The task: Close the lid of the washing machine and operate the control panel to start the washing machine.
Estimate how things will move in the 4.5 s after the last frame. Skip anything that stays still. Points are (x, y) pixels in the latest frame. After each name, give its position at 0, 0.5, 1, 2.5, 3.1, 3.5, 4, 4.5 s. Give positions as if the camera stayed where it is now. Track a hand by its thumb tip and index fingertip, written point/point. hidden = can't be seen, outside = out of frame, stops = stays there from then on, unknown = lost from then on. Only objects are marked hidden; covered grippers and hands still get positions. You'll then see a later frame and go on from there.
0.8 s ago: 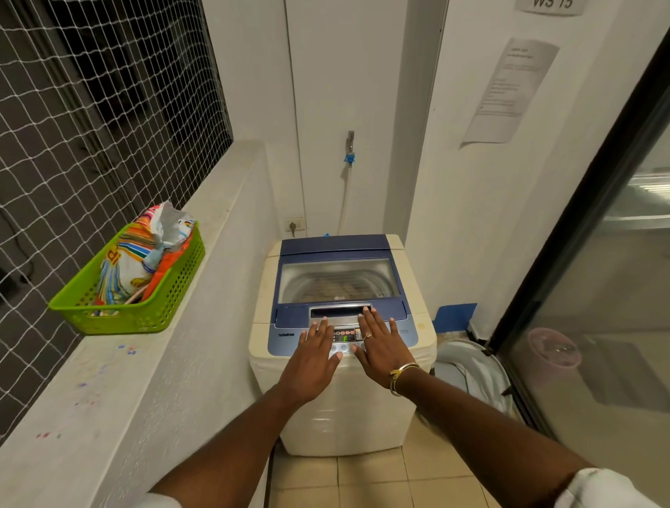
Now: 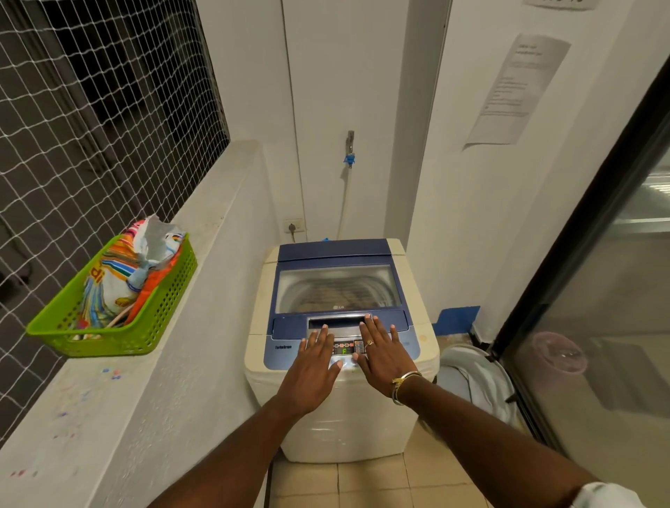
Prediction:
left hand: (342, 360)/(331, 328) (345, 359)/(335, 331) (346, 358)/(336, 330) (333, 384)/(324, 364) (325, 381)/(319, 359) (322, 374)/(317, 356) (317, 383)/(312, 361) (326, 384)/(321, 359)
right hand: (355, 349)/(362, 320) (353, 350)/(362, 323) (354, 350)/(362, 322) (336, 385)/(334, 363) (330, 386)/(330, 361) (329, 376)/(331, 363) (331, 374)/(331, 364) (352, 382)/(356, 359)

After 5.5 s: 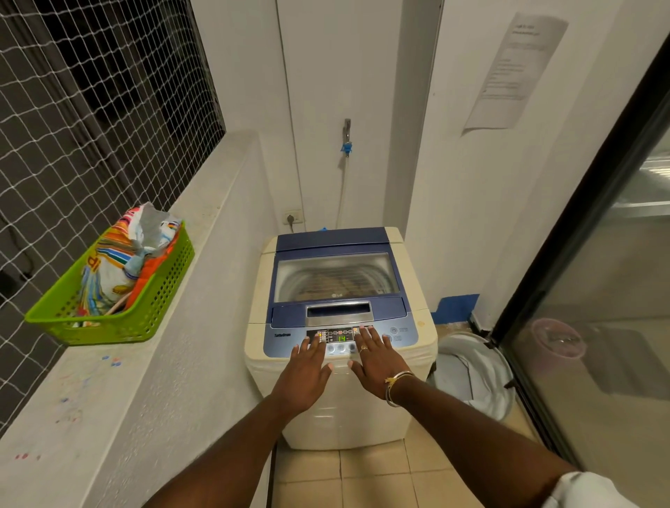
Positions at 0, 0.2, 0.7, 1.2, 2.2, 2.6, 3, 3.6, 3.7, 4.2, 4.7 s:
left hand: (330, 362)/(324, 337) (331, 361)/(323, 336) (335, 366)/(326, 340) (333, 368)/(325, 342) (339, 366)/(327, 340) (336, 366)/(326, 342) (340, 367)/(330, 341) (371, 356)/(360, 336) (374, 356)/(365, 335) (382, 353)/(375, 333) (381, 350)/(377, 330)
right hand: (350, 357)/(357, 331) (350, 355)/(356, 330) (350, 357)/(359, 334) (349, 362)/(358, 336) (350, 361)/(356, 334) (350, 363)/(357, 336) (354, 363)/(360, 337) (375, 357)/(383, 337) (378, 357)/(386, 336) (382, 354)/(388, 334) (383, 358)/(385, 340)

